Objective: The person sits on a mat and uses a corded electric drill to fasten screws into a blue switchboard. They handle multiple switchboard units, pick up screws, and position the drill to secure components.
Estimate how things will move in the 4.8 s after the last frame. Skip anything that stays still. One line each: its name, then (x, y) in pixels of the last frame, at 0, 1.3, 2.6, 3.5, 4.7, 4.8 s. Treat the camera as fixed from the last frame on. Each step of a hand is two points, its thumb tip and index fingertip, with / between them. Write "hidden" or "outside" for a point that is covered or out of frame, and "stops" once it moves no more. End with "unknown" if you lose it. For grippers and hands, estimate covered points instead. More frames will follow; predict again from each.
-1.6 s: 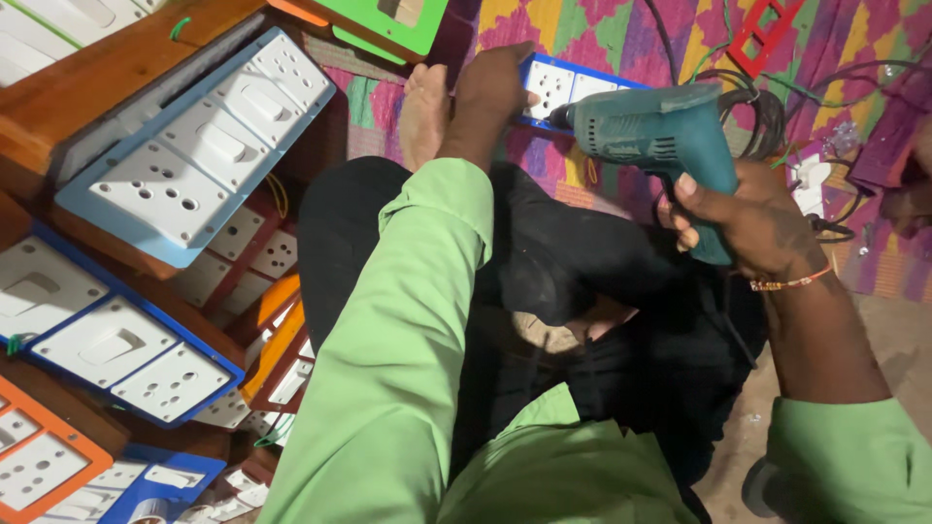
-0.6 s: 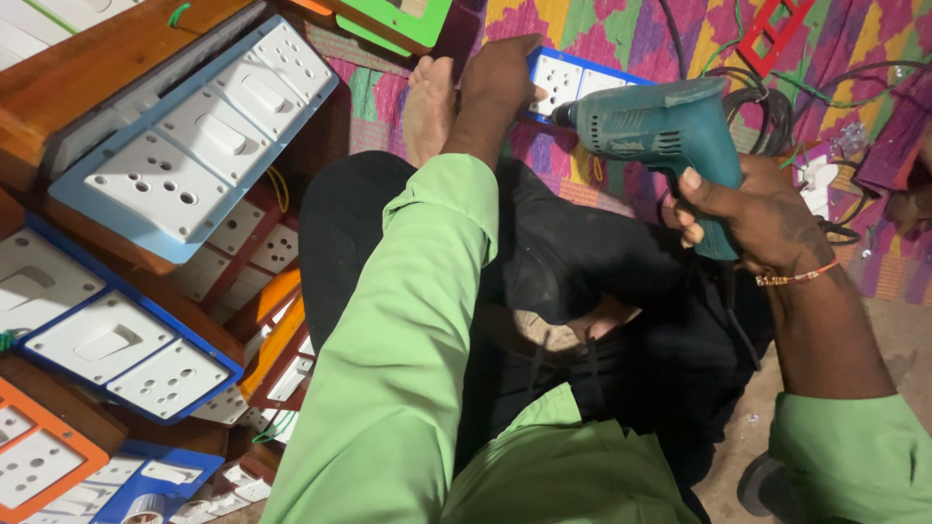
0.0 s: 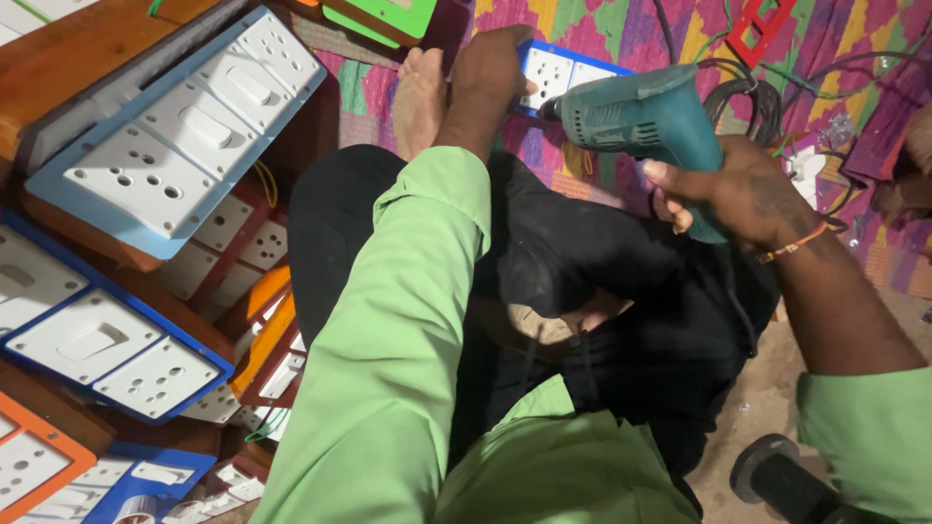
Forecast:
teal corded electric drill: (642, 116) (732, 270) (711, 242) (720, 246) (726, 275) (727, 279)
blue-framed switchboard with wooden box: (584, 79) (709, 94) outside hidden hidden hidden
left hand: (529, 90)/(529, 26) (534, 127)/(572, 49) outside outside (452, 211)/(437, 167) (453, 212)/(437, 168)
right hand: (648, 170)/(662, 188) (701, 328)/(749, 291) (683, 305)/(715, 269) (688, 307)/(726, 271) (682, 332)/(733, 301) (681, 334)/(737, 303)

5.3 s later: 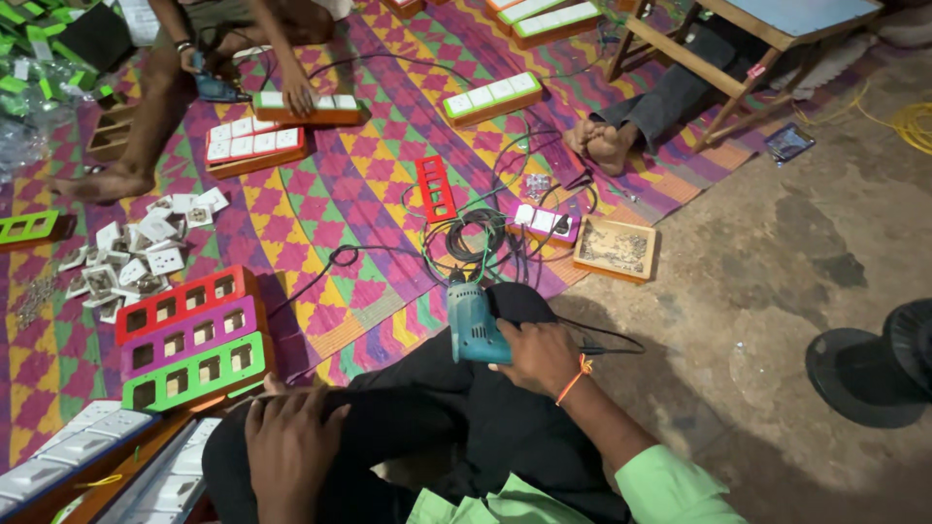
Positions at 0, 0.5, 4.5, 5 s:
right hand: (492, 369)/(501, 325) (493, 360)/(501, 316) (493, 355)/(506, 308) (494, 353)/(504, 305)

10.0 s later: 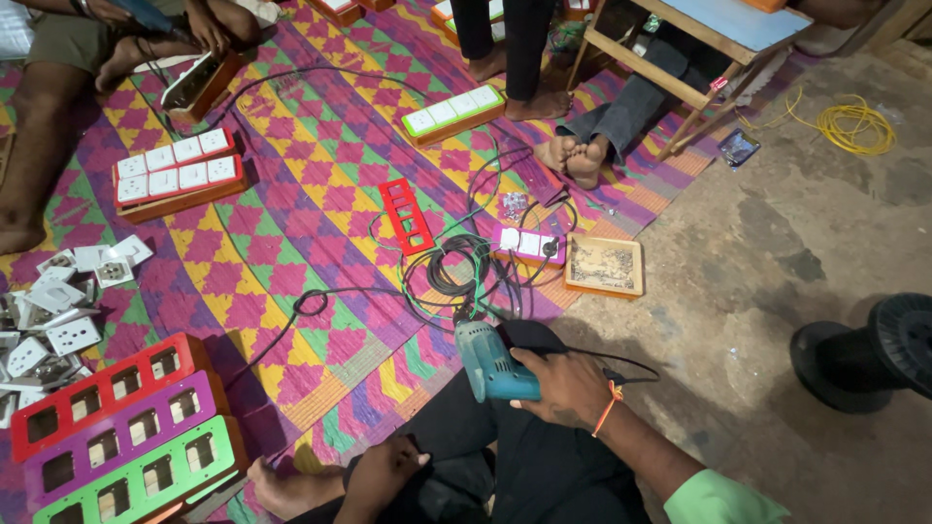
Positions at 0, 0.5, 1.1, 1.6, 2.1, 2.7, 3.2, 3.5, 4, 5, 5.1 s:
teal corded electric drill: (486, 361) (487, 360) (487, 360) (486, 360) (486, 361) (501, 353) (598, 335) (572, 337) (561, 340) stops
left hand: (427, 459)/(411, 460) (427, 459)/(412, 461) (427, 460)/(413, 461) (427, 458)/(412, 461) (426, 460)/(411, 461) (426, 459)/(411, 460) (425, 460)/(410, 462) (421, 458)/(408, 462) (409, 462)/(395, 464) (403, 453)/(390, 467) (403, 452)/(390, 465)
right hand: (515, 407)/(516, 351) (515, 408)/(515, 350) (514, 407)/(515, 350) (515, 407)/(515, 350) (515, 405)/(515, 350) (526, 401)/(536, 349) (611, 381)/(622, 343) (603, 376)/(597, 343) (606, 377)/(589, 349) (835, 217)/(825, 237) (853, 209)/(832, 225)

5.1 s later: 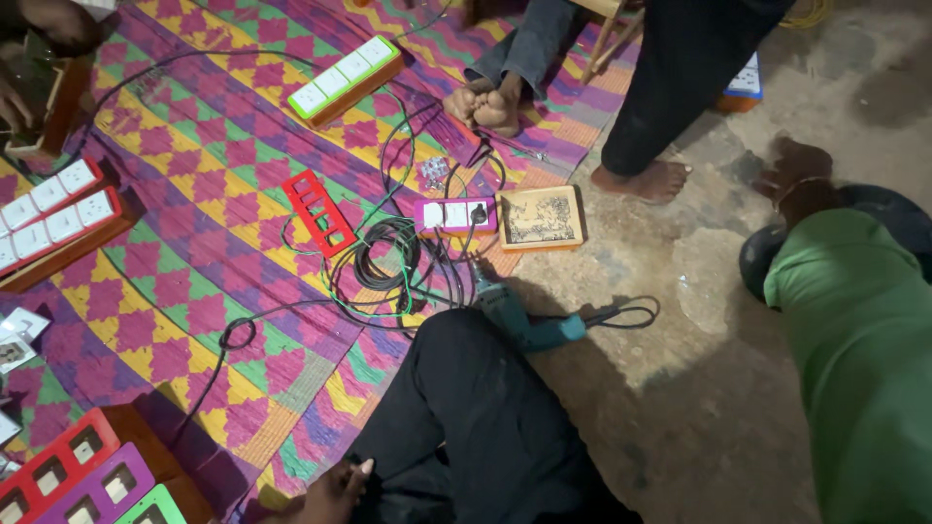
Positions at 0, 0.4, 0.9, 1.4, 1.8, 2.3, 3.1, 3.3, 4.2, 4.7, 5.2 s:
blue-framed switchboard with yellow wire: (744, 76) (744, 76) (744, 76) (744, 76) (744, 76) (744, 76) (744, 76) (744, 76) (744, 76) (744, 76) (691, 161)
left hand: (372, 462)/(362, 477) (370, 466)/(361, 482) (368, 467)/(362, 483) (369, 468)/(363, 482) (368, 467)/(362, 483) (368, 468)/(361, 485) (368, 470)/(361, 485) (368, 470)/(361, 485) (369, 466)/(362, 483) (362, 477)/(353, 496) (357, 481)/(347, 474)
right hand: (776, 110)/(759, 129) (781, 108)/(753, 106) (673, 175)/(671, 176) (686, 139)/(667, 138) (686, 111)/(679, 129) (748, 82)/(719, 110) (807, 73)/(754, 91) (808, 80)/(754, 100) (817, 83)/(736, 82) (776, 98)/(735, 119) (696, 145)/(746, 148)

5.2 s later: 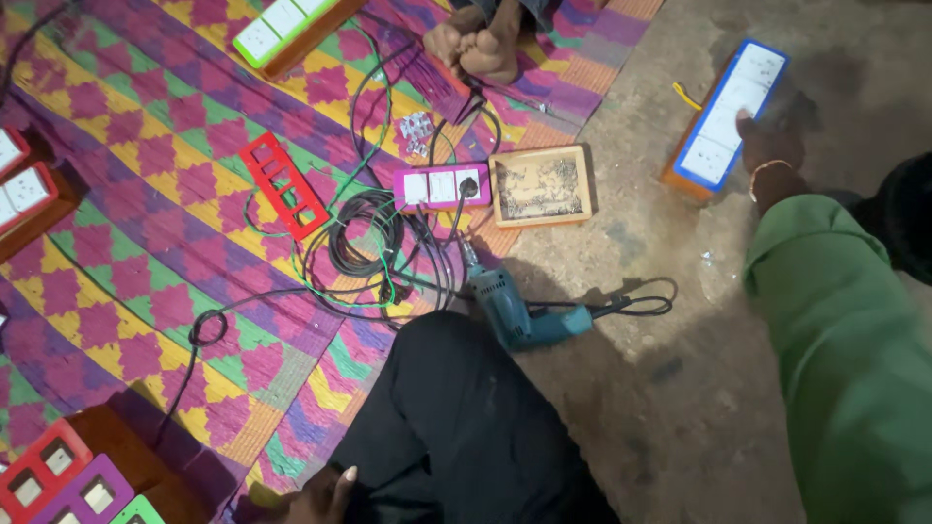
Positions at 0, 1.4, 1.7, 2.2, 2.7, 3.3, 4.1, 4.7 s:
blue-framed switchboard with yellow wire: (730, 116) (150, 462) (204, 481) (232, 451) (255, 430) (260, 444) (242, 453) (235, 457)
left hand: (348, 476)/(338, 468) (337, 499)/(267, 458) (307, 483)/(242, 461) (265, 465)/(242, 436) (253, 454)/(230, 428) (314, 467)/(242, 458) (291, 476)/(248, 445) (306, 478)/(247, 444)
right hand: (738, 93)/(800, 93) (287, 413)/(282, 317) (258, 428)/(279, 377) (310, 366)/(322, 334) (349, 349)/(353, 303) (387, 359)/(340, 308) stops

